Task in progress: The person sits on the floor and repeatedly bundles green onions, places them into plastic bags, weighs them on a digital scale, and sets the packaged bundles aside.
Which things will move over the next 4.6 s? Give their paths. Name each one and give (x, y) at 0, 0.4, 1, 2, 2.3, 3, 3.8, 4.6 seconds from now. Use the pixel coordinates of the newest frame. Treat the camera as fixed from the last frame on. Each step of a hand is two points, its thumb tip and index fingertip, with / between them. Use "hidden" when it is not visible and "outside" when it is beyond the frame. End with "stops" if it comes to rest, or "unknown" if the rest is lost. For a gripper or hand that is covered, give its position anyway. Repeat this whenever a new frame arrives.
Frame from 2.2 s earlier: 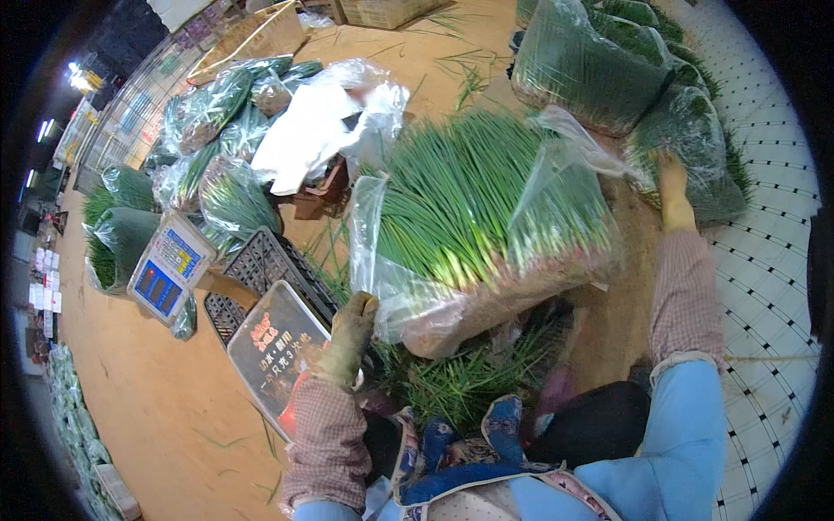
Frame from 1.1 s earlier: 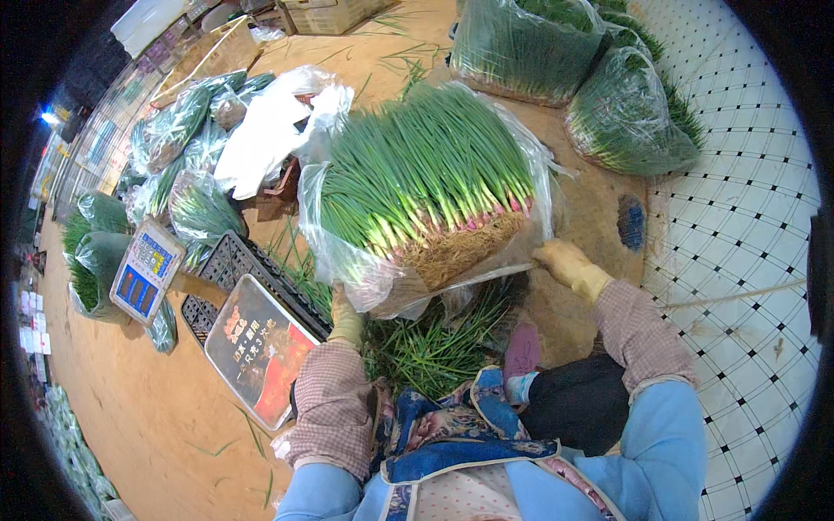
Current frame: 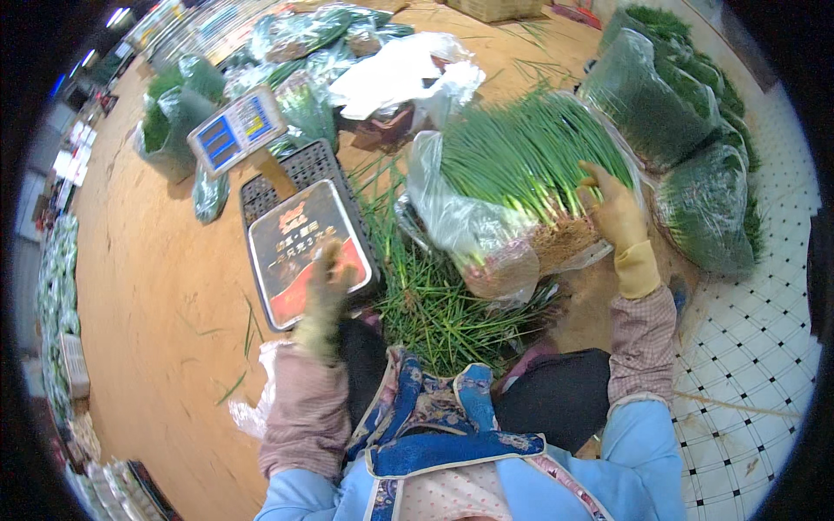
clear plastic bag: (261, 391) (286, 392) (289, 393) (143, 450) (170, 469) (221, 411) (283, 355) (237, 273)
left hand: (350, 273)/(337, 252) (295, 412)/(280, 417) (304, 410)/(285, 408) (123, 439)/(117, 433) (142, 443)/(135, 436) (172, 324)/(173, 323) (273, 242)/(275, 229) (182, 270)/(177, 256)
right hand: (586, 188)/(588, 178) (529, 256)/(524, 244) (555, 301)/(551, 297) (219, 370)/(201, 347) (214, 440)/(193, 407) (275, 420)/(280, 403) (311, 236)/(330, 225) (442, 173)/(437, 170)

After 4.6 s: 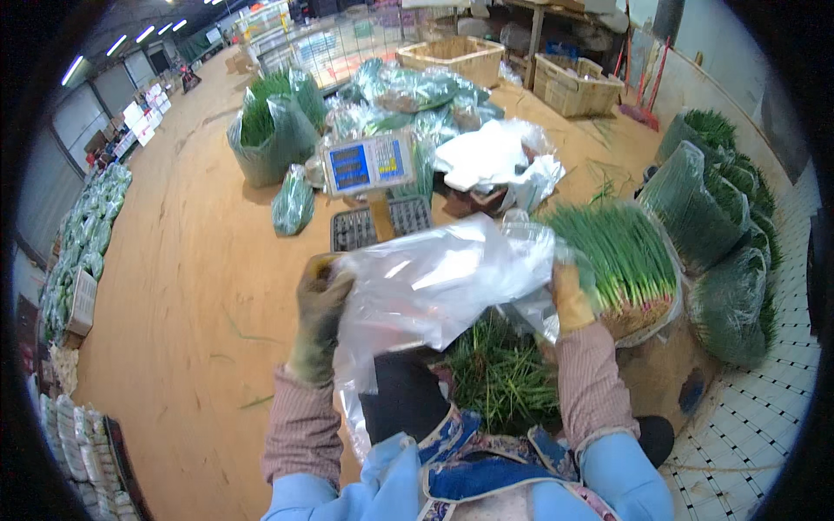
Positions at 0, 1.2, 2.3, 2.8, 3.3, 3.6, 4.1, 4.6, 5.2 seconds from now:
clear plastic bag: (430, 287) (431, 291) (449, 291) (391, 288) (401, 268) (381, 286) (399, 320) (405, 315) (405, 315)
left hand: (339, 266)/(331, 251) (354, 260)/(367, 255) (380, 313)/(385, 318) (274, 262)/(296, 241) (280, 300)/(269, 285) (285, 317)/(293, 308) (386, 335)/(380, 316) (544, 362)/(550, 337) (550, 364)/(551, 357)
right hand: (546, 254)/(540, 251) (525, 274)/(533, 274) (539, 224)/(529, 215) (510, 307)/(500, 289) (535, 203)/(519, 200) (466, 249)/(469, 241) (490, 289)/(506, 262) (522, 357)/(517, 357) (620, 307)/(628, 297)

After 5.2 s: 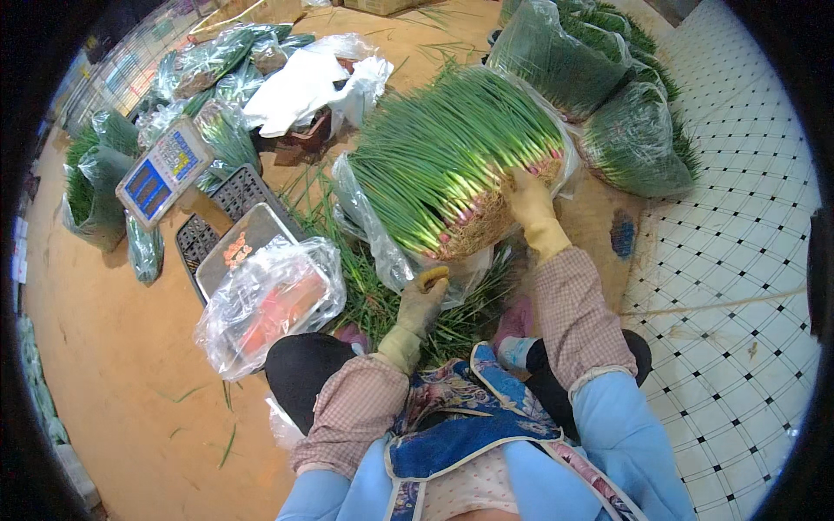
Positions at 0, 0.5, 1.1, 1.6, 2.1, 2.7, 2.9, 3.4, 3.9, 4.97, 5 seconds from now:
bunch of green onions: (480, 143) (502, 136) (494, 182) (446, 216) (437, 211) (433, 205) (439, 215) (442, 210) (435, 213) (445, 224) (449, 225)
left hand: (445, 281)/(444, 271) (466, 260)/(466, 251) (455, 239)/(464, 232) (453, 258)/(454, 242) (465, 270)/(443, 248) (448, 267)/(431, 242) (445, 265)/(439, 248) (445, 269)/(447, 255) (448, 259)/(449, 256) (461, 268)/(451, 256) (459, 267)/(450, 255)
right hand: (505, 184)/(510, 170) (516, 167)/(528, 155) (520, 212)/(509, 205) (460, 245)/(475, 235) (453, 245)/(461, 238) (493, 288)/(488, 289) (495, 338)/(485, 321) (446, 235)/(444, 240) (489, 266)/(480, 264) (462, 248)/(472, 243) (455, 246)/(467, 240)

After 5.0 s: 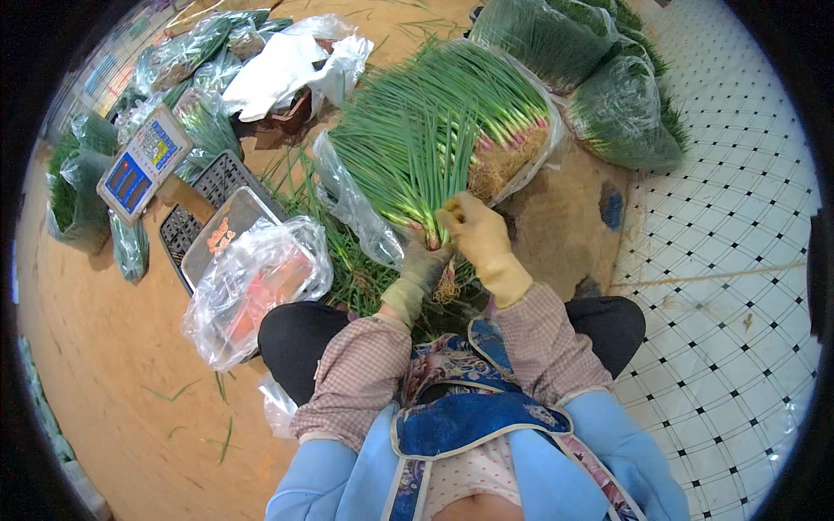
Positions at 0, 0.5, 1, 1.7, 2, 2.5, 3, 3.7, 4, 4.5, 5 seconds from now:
bunch of green onions: (434, 195) (433, 189) (434, 193) (431, 198) (430, 197) (428, 197) (408, 191) (366, 206) (365, 202) (408, 194) (394, 197)
left hand: (446, 238)/(435, 227) (429, 229)/(439, 219) (439, 238)/(441, 228) (442, 243)/(445, 242) (449, 241)/(451, 240) (444, 236)/(452, 234) (425, 225)/(439, 212) (409, 226)/(413, 217) (411, 225)/(413, 216) (424, 224)/(433, 222) (432, 229)/(432, 226)
right hand: (441, 215)/(453, 209) (421, 235)/(426, 229) (449, 223)/(461, 218) (456, 220)/(462, 225) (457, 219)/(464, 217) (449, 215)/(455, 219) (481, 238)/(480, 248) (453, 136)/(462, 127) (473, 140)/(481, 129) (451, 222)/(454, 217) (432, 216)/(443, 210)

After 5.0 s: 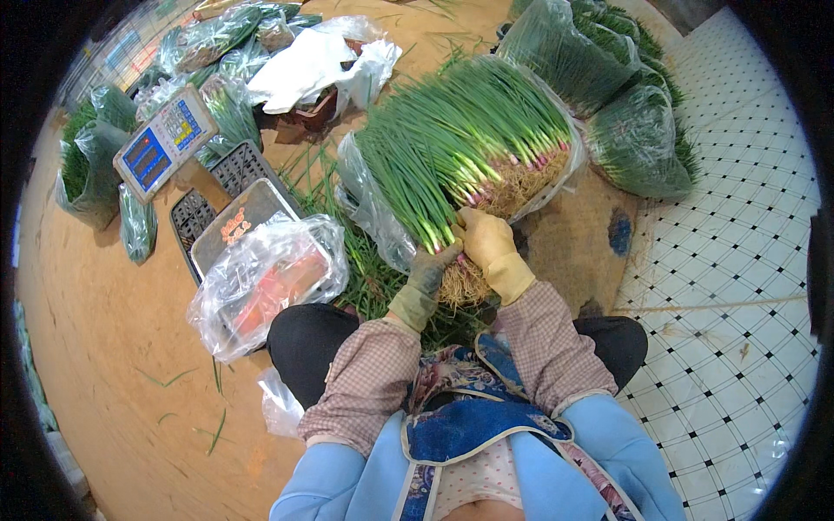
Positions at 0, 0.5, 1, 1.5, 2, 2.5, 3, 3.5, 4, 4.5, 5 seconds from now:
bunch of green onions: (420, 206) (418, 210) (422, 212) (424, 216) (428, 215) (421, 217) (424, 218) (411, 219) (412, 212) (409, 224) (411, 215)
left hand: (454, 241)/(454, 237) (451, 245)/(452, 245) (435, 248)/(448, 254) (437, 237)/(448, 247) (442, 237)/(462, 242) (442, 247)/(444, 254) (430, 248)/(447, 253) (427, 258)/(449, 249) (444, 266)/(447, 252) (417, 262)/(444, 250) (433, 269)/(439, 258)
right hand: (456, 228)/(466, 224) (454, 222)/(457, 225) (488, 236)/(478, 241) (449, 262)/(454, 252) (476, 247)/(468, 241) (458, 255)/(465, 232) (471, 247)/(476, 227) (479, 238)/(473, 224) (424, 234)/(435, 234) (475, 249)/(475, 233) (422, 264)/(431, 263)

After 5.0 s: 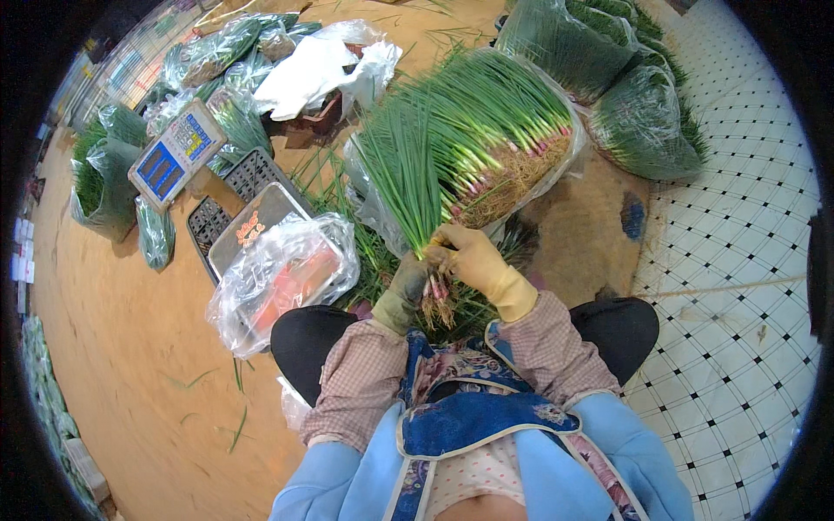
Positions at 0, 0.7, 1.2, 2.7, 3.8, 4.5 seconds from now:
bunch of green onions: (414, 206) (462, 188) (338, 166) (267, 255) (280, 250) (280, 250)
left hand: (440, 258)/(445, 247) (291, 271)/(251, 236) (230, 316)/(222, 311) (188, 349)/(177, 348) (450, 284)/(448, 277) (459, 250)/(456, 242)
right hand: (426, 251)/(436, 251) (448, 211)/(431, 205) (320, 219)/(317, 217) (289, 272)/(278, 252) (489, 170)/(500, 157) (517, 152)/(522, 149)

